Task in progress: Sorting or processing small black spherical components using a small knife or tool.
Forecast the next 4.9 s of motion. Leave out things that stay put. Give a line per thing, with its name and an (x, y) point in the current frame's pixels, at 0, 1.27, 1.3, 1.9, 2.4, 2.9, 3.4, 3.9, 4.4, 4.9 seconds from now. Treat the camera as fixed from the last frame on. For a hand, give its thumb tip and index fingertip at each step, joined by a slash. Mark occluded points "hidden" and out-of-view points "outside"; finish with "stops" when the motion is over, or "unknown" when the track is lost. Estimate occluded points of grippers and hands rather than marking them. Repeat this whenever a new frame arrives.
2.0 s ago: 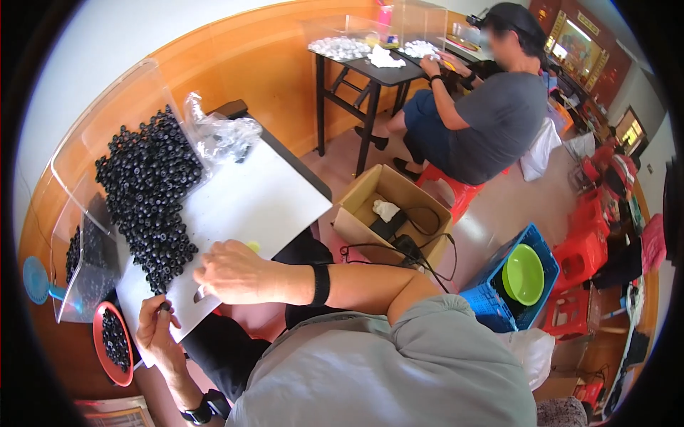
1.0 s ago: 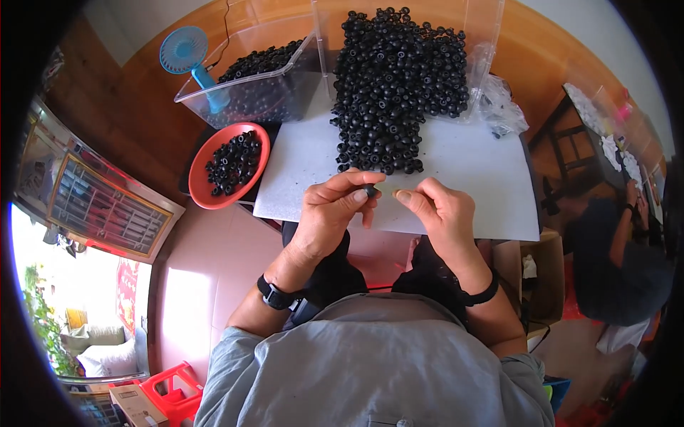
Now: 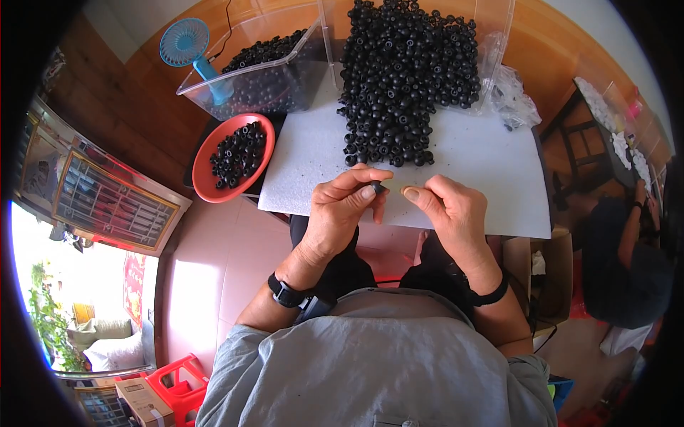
small knife with yellow-green handle: (408, 192) (355, 180) (350, 180) (347, 186) (347, 187) (346, 190) (352, 196) (357, 201) (369, 198) (361, 202)
small black round bead: (377, 187) (329, 148) (324, 147) hidden hidden hidden hidden hidden (356, 170) (329, 157)
left hand: (375, 188)/(389, 173) (334, 156)/(339, 140) (331, 154)/(338, 138) (358, 141)/(365, 135) (377, 146)/(379, 139) (386, 155)/(382, 145) (394, 178)/(384, 164) (380, 196)/(370, 179) (352, 165)/(366, 156) (329, 157)/(337, 146)
right hand: (408, 191)/(431, 201) (359, 184)/(368, 178) (355, 181)/(364, 175) (348, 179)/(358, 175) (344, 182)/(356, 172) (345, 185)/(357, 179) (339, 193)/(359, 196) (359, 204)/(374, 199) (373, 200)/(388, 200) (366, 202)/(380, 202)

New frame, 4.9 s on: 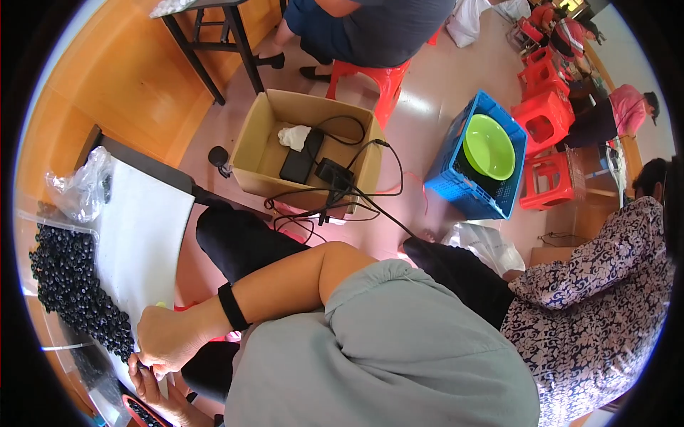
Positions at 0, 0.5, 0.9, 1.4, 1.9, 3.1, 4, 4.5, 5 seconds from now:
small knife with yellow-green handle: (161, 376) (161, 381) (163, 380) (167, 372) (162, 353) (148, 332) stops
left hand: (141, 369)/(136, 353) (152, 371)/(134, 350) (156, 372)/(132, 352) (143, 364)/(140, 352) (144, 356)/(137, 344) stops
right hand: (161, 372)/(163, 357) (162, 376)/(165, 361) (164, 375)/(165, 361) (166, 371)/(166, 356) (159, 352)/(160, 340) (145, 334)/(153, 319) stops

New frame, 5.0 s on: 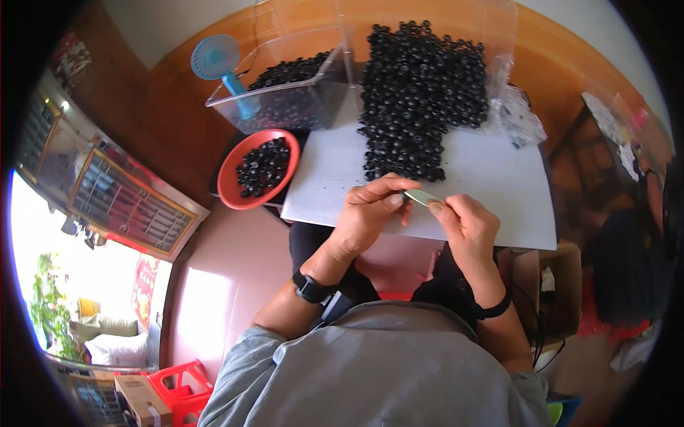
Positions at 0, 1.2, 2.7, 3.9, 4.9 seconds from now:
small knife with yellow-green handle: (433, 204) (428, 213) (444, 206) (439, 190) (421, 203)
small black round bead: hidden hidden (398, 198) (405, 196) (379, 196)
left hand: (403, 199)/(417, 186) (377, 181)/(377, 170) (393, 201)/(400, 192) (401, 197)/(411, 184) (375, 195)/(384, 182)
right hand: (433, 204)/(447, 213) (431, 213)/(444, 215) (446, 209)/(452, 204) (443, 191)/(457, 200) (415, 206)/(437, 208)

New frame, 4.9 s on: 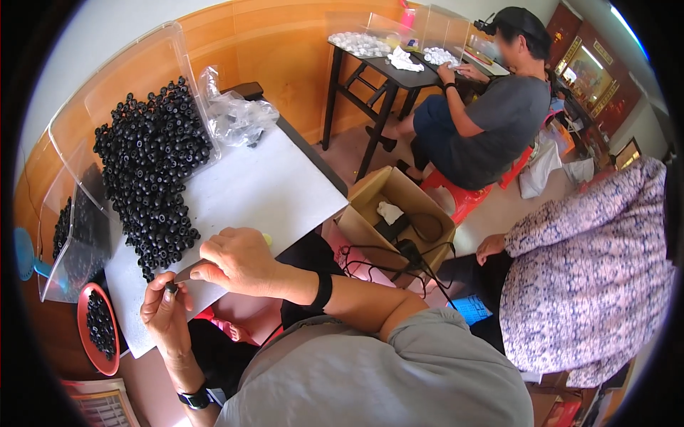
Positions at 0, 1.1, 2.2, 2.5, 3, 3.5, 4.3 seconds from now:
small knife with yellow-green handle: (199, 268) (187, 258) (184, 260) (195, 266) (201, 255) (201, 261) (201, 262)
small black round bead: (171, 287) (150, 283) (152, 282) (171, 284) (178, 279) stops
left hand: (167, 290)/(166, 272) (146, 289)/(147, 270) (149, 287)/(148, 266) (169, 287)/(167, 268) (175, 282)/(176, 265) stops
right hand: (196, 274)/(214, 261) (187, 273)/(198, 260) (188, 271)/(201, 259) (196, 267)/(215, 259) (198, 256)/(216, 251) (199, 261)/(217, 254) (199, 261)/(216, 254)

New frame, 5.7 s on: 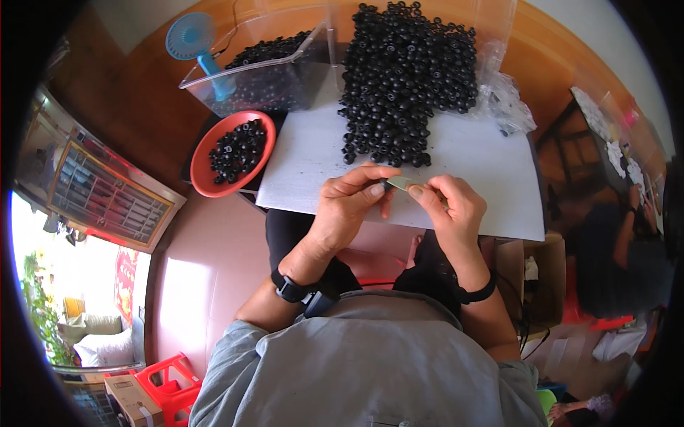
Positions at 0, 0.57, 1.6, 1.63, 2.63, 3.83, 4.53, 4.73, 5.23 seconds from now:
small knife with yellow-green handle: (413, 188) (408, 196) (403, 202) (404, 202) (369, 165) (395, 201) (415, 173) (414, 176) (410, 178)
small black round bead: (386, 186) (261, 139) hidden hidden hidden hidden hidden hidden hidden
small black round bead: hidden hidden (344, 159) (345, 159) hidden (358, 153) (379, 168) (383, 173) (384, 176)
left hand: (384, 187)/(396, 172) (260, 149)/(265, 132) (342, 161)/(343, 157) (341, 162)/(343, 157) (308, 139)/(308, 133) (350, 155)/(361, 145) (373, 168)/(387, 157) (381, 175)/(393, 162) (382, 181)/(395, 164)
right hand: (412, 187)/(430, 193) (410, 195)/(428, 200) (407, 200)/(427, 204) (406, 202)/(427, 205) (362, 183)/(377, 177) (395, 204)/(415, 206) (414, 172)/(428, 181) stops

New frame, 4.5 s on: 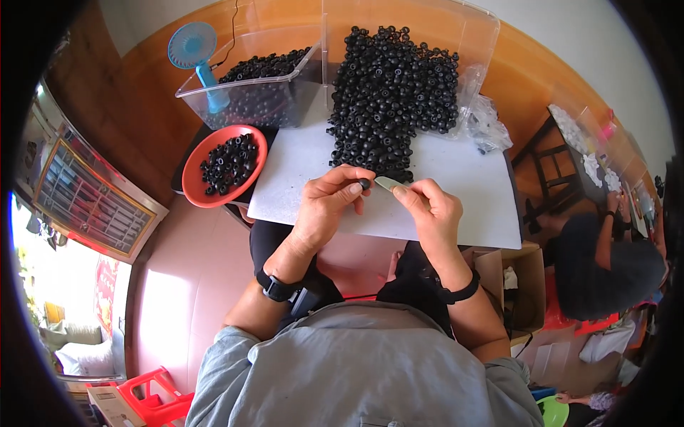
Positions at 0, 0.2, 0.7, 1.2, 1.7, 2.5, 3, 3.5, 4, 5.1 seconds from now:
small knife with yellow-green handle: (398, 189) (396, 192) (393, 193) (389, 198) (393, 195) (390, 196) (388, 200) (388, 203) (383, 204) (392, 196)
small black round bead: (364, 184) (368, 189) (369, 191) (365, 193) (369, 194) (366, 194) (364, 197) (306, 174) hidden hidden
left hand: (359, 184)/(372, 174) (366, 191)/(378, 179) (367, 196)/(379, 180) (364, 197)/(377, 185) (366, 197)/(379, 184) (365, 198)/(378, 181) (365, 198)/(378, 185) (303, 184)/(310, 164) (318, 171)/(320, 157) (341, 178)/(348, 166)
right hand: (397, 188)/(409, 197) (396, 190)/(409, 198) (393, 191)/(408, 200) (390, 197)/(406, 205) (394, 193)/(409, 201) (391, 195)/(408, 204) (388, 199)/(406, 207) (388, 202)/(407, 209) (386, 203)/(404, 212) (393, 198)/(407, 202)

